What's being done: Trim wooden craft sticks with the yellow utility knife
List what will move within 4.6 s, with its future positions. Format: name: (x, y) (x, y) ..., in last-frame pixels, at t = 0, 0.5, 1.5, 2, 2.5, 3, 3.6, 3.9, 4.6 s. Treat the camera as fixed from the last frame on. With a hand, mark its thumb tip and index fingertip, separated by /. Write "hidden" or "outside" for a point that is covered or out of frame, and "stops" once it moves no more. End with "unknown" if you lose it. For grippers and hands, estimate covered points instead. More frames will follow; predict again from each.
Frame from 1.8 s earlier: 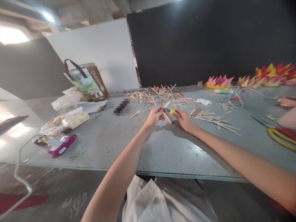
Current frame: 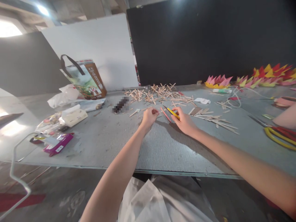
yellow utility knife: (172, 112) (173, 113) (174, 113) (175, 113) (170, 117) stops
wooden craft stick: (157, 115) (159, 116) (164, 111) (157, 112) (159, 115) stops
left hand: (159, 114)/(159, 113) (160, 115)/(160, 115) (172, 112)/(172, 118) (155, 114)/(158, 115) (157, 115)/(159, 117) (159, 115)/(160, 116) stops
right hand: (172, 116)/(171, 112) (171, 116)/(171, 112) (169, 115)/(172, 116) (172, 118)/(174, 111) (170, 119)/(167, 113) (170, 120)/(165, 115) stops

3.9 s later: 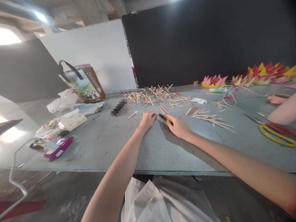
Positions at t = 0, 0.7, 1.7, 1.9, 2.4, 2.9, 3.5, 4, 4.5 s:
yellow utility knife: (166, 119) (167, 119) (167, 118) (167, 119) (167, 119) (170, 114) (170, 114) (174, 102) (166, 97)
wooden craft stick: (157, 116) (158, 116) (159, 115) (159, 116) (159, 116) (157, 114) (158, 109) (157, 113) (152, 118)
left hand: (157, 116)/(158, 118) (158, 116)/(159, 118) (159, 116)/(160, 118) (158, 116)/(159, 119) (158, 116)/(159, 119) (157, 112)/(158, 112) (156, 111)/(157, 112) (159, 113)/(158, 117) (152, 112)/(153, 111)
right hand: (168, 121)/(163, 117) (168, 121)/(163, 117) (167, 121)/(163, 117) (167, 121)/(163, 117) (167, 121)/(163, 117) (169, 116)/(167, 112) (169, 116)/(167, 112) (172, 105)/(171, 107) (167, 99)/(162, 97)

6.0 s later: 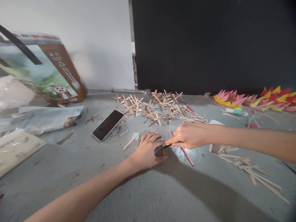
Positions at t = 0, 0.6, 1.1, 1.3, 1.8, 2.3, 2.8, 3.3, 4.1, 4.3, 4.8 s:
yellow utility knife: (168, 145) (165, 146) (176, 132) (182, 126) (186, 128) (178, 142) (171, 144) (167, 145) (162, 145) stops
wooden craft stick: (164, 150) (164, 154) (161, 148) (166, 154) (175, 177) (161, 148) (161, 148) (161, 149) (161, 151) stops
left hand: (167, 159)/(167, 144) (167, 160)/(166, 146) (166, 157)/(164, 140) (166, 159)/(171, 145) (179, 191)/(183, 168) (164, 154)/(162, 143) (163, 154)/(162, 143) stops
right hand: (173, 145)/(167, 146) (169, 144)/(170, 147) (180, 132)/(172, 132) (185, 128)/(177, 127) (188, 130)/(181, 128) (182, 142)/(171, 140) (174, 146)/(165, 145) (173, 146)/(166, 146) (171, 144)/(168, 148) (169, 144)/(168, 150) (169, 144)/(170, 150)

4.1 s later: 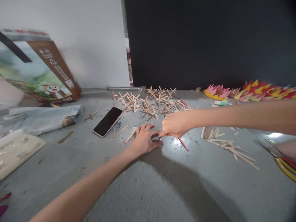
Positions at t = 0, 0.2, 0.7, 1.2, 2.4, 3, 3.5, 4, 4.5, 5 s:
yellow utility knife: (160, 135) (161, 135) (161, 134) (162, 134) (162, 135) (160, 137) (163, 136) (165, 127) (171, 126) (170, 128)
wooden craft stick: (160, 141) (160, 141) (160, 142) (160, 141) (160, 141) (159, 142) (160, 141) (158, 140) (164, 139) (157, 133)
left hand: (162, 144)/(160, 135) (161, 144)/(159, 136) (161, 143)/(161, 135) (161, 143)/(160, 135) (160, 142)/(161, 135) (161, 142)/(160, 135) (160, 142)/(159, 135) (159, 138)/(158, 135) (157, 139)/(156, 139) (158, 135)/(157, 129)
right hand: (169, 134)/(166, 137) (167, 133)/(166, 139) (167, 133)/(168, 138) (167, 133)/(170, 138) (169, 134)/(170, 138) (171, 135)/(168, 140) (167, 134)/(169, 139) (170, 128)/(165, 129) (175, 127)/(168, 127) (175, 129)/(168, 129)

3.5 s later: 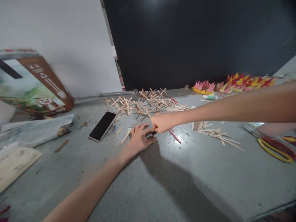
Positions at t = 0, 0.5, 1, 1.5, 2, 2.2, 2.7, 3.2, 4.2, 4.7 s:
yellow utility knife: (154, 132) (155, 124) (160, 122) (160, 124) (156, 130) (156, 130) (156, 130) (153, 131) (153, 130) (150, 133)
wooden craft stick: (154, 139) (152, 137) (158, 135) (151, 131) (154, 136) stops
left hand: (154, 139)/(153, 133) (152, 135)/(152, 133) (151, 136)/(150, 137) (151, 133)/(150, 127) (157, 140)/(154, 133) (157, 141)/(155, 131) (157, 142)/(154, 131) (157, 142)/(153, 132) stops
right hand: (158, 130)/(161, 134) (160, 124)/(156, 126) (164, 122)/(159, 124) (163, 124)/(158, 125) (160, 129)/(155, 131) (160, 129)/(154, 131) (160, 129)/(155, 131) (158, 128)/(159, 132) (157, 129)/(160, 133) (154, 131)/(157, 133)

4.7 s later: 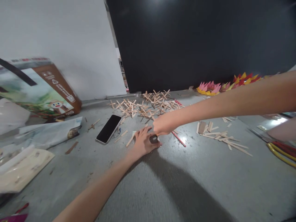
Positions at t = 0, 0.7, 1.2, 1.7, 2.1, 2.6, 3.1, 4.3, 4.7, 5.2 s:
yellow utility knife: (155, 136) (156, 134) (157, 135) (172, 125) (174, 127) (176, 127) (173, 128) (171, 131) (172, 132) (172, 130)
wooden craft stick: (159, 141) (159, 140) (158, 139) (155, 136) (156, 136) (155, 132) (159, 125) stops
left hand: (160, 144)/(157, 136) (161, 144)/(157, 136) (161, 145)/(157, 131) (161, 143)/(154, 131) (162, 143)/(156, 130) (161, 139)/(154, 127) (161, 129)/(159, 119) (159, 128)/(159, 124) stops
right hand: (159, 135)/(161, 136) (160, 134)/(165, 136) (159, 134)/(165, 136) (170, 128)/(164, 119) (174, 131)/(171, 122) (175, 131)/(171, 124) (172, 130)/(166, 125) (171, 134)/(165, 127) stops

